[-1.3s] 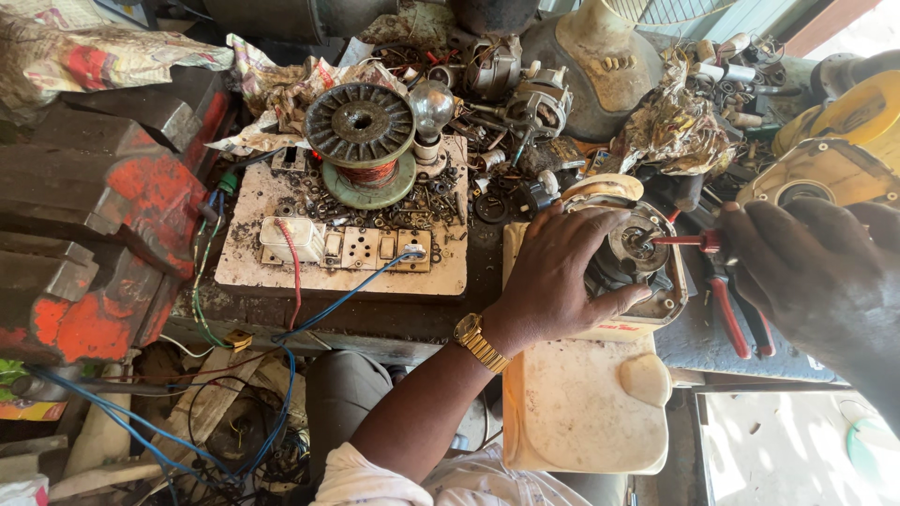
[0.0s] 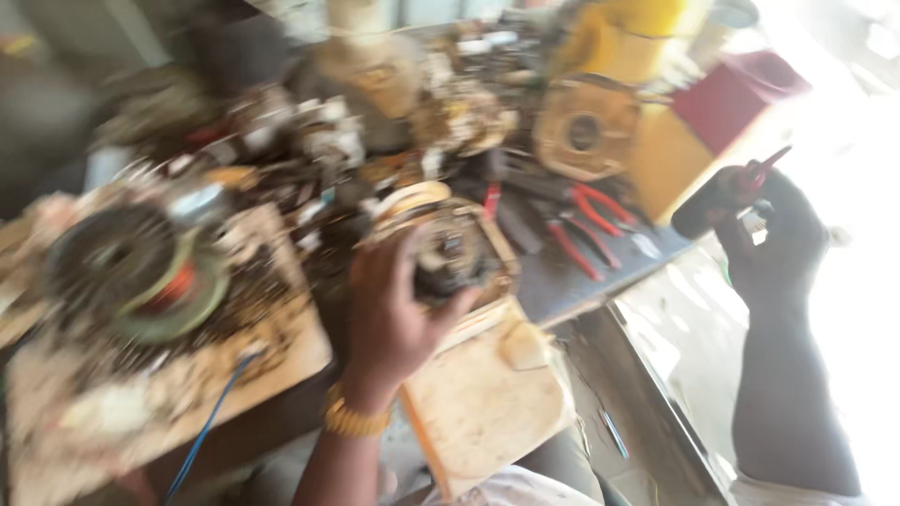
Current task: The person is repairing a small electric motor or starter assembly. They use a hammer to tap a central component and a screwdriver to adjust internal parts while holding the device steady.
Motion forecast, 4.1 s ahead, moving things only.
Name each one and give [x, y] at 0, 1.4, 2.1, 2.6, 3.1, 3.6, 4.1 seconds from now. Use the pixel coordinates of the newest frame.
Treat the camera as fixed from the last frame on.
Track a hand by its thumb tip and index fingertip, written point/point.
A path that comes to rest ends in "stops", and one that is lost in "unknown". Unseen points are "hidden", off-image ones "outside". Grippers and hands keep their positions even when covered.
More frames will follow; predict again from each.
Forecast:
screwdriver with black and red handle: [734, 188] hidden [827, 150] hidden hidden hidden hidden
left hand: [473, 290]/[422, 226] [479, 295]/[432, 229] [477, 294]/[432, 227] [477, 289]/[434, 226] [479, 306]/[429, 238] [467, 321]/[436, 257] [455, 315]/[427, 253]
right hand: [721, 214]/[749, 182] [668, 223]/[695, 203] [816, 162]/[833, 156] unknown

